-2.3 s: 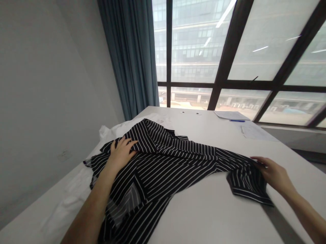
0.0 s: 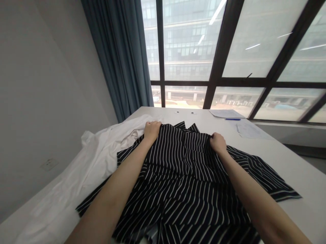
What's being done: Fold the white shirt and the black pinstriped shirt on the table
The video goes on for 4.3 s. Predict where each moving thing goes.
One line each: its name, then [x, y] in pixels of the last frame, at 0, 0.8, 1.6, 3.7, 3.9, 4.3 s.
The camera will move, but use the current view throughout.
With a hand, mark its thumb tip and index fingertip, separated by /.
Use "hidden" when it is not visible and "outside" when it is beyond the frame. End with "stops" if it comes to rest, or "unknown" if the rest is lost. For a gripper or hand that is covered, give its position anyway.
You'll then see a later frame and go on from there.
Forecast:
black pinstriped shirt: [183, 178] [183, 179] [183, 189] [187, 203] stops
left hand: [158, 126]/[161, 126] [174, 150]/[174, 146] [117, 202]/[114, 180] [113, 219]/[114, 210] [118, 219]/[116, 214] [108, 216]/[113, 209]
right hand: [209, 138]/[210, 137] [196, 148]/[195, 143] outside [275, 241]/[274, 222] [274, 242]/[267, 220] [282, 238]/[279, 219]

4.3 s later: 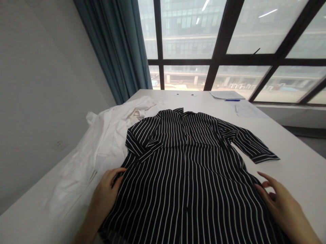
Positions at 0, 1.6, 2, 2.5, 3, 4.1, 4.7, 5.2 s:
black pinstriped shirt: [186, 166] hidden [185, 165] [181, 161] [181, 160] [186, 163] stops
right hand: [256, 184]/[257, 174] [235, 175]/[231, 162] [236, 137]/[231, 133] [243, 140]/[240, 135] [226, 150]/[221, 143] [216, 198]/[208, 176] [225, 186]/[217, 178] [242, 174]/[240, 163]

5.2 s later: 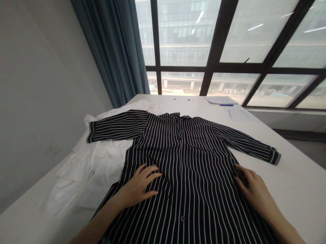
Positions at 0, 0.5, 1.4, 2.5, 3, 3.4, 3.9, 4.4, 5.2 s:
left hand: [155, 189]/[162, 175] [137, 169]/[134, 173] [126, 159]/[125, 161] [125, 155]/[124, 158] [123, 156]/[126, 155] [129, 159]/[128, 156] [126, 159]/[125, 153] [124, 160]/[125, 152] [127, 154]/[127, 146]
right hand: [236, 176]/[235, 166] [241, 177]/[239, 167] [241, 173]/[240, 164] [246, 171]/[244, 167] [248, 171]/[248, 168] [241, 173]/[239, 167] [251, 177]/[248, 172] [249, 177]/[246, 171] [245, 170]/[244, 167]

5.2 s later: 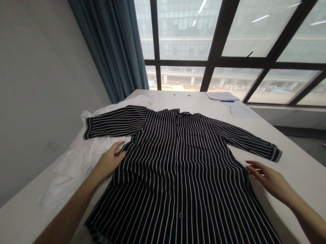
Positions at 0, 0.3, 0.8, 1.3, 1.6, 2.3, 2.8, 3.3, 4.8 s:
left hand: [126, 151]/[126, 143] [139, 136]/[134, 130] [138, 138]/[134, 129] [137, 137]/[133, 129] [135, 136]/[133, 127] [134, 136]/[133, 127] [132, 137]/[133, 127] [133, 139]/[137, 133] [136, 136]/[139, 132]
right hand: [245, 166]/[244, 163] [231, 149]/[230, 147] [228, 147]/[227, 143] [228, 149]/[226, 143] [228, 147]/[228, 143] [228, 147]/[227, 143] [230, 145]/[231, 147] [227, 147]/[223, 142] [230, 143]/[230, 144]

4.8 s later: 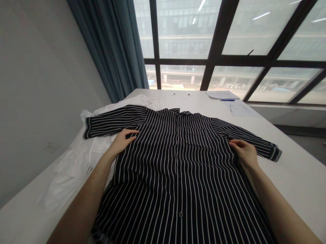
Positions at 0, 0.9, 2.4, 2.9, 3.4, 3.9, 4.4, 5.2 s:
left hand: [136, 136]/[138, 132] [176, 156]/[175, 143] [106, 189]/[106, 187] [107, 211]/[103, 196] [95, 221]/[101, 203] [169, 178]/[175, 166] [175, 166]/[178, 159] [172, 139]/[170, 132]
right hand: [230, 143]/[230, 143] [192, 155]/[189, 145] [259, 206]/[257, 197] [264, 219]/[265, 213] [266, 219]/[268, 214] [203, 205]/[193, 189] [202, 206]/[189, 201] [193, 146]/[193, 139]

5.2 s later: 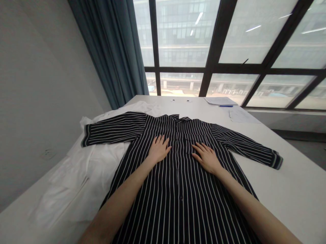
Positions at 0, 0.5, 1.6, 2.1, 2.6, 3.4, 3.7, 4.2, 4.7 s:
left hand: [172, 146]/[169, 139] [176, 137]/[174, 130] [170, 132]/[168, 128] [177, 127]/[180, 123] [171, 128]/[174, 126] [168, 124]/[170, 117] [167, 124]/[170, 121] [168, 125]/[170, 123] [168, 128]/[166, 122]
right hand: [194, 153]/[193, 146] [186, 134]/[183, 131] [186, 121]/[184, 121] [189, 128]/[187, 127] [188, 129]/[187, 129] [196, 127]/[194, 124] [197, 125]/[195, 123] [194, 127]/[195, 124] [192, 130]/[188, 126]

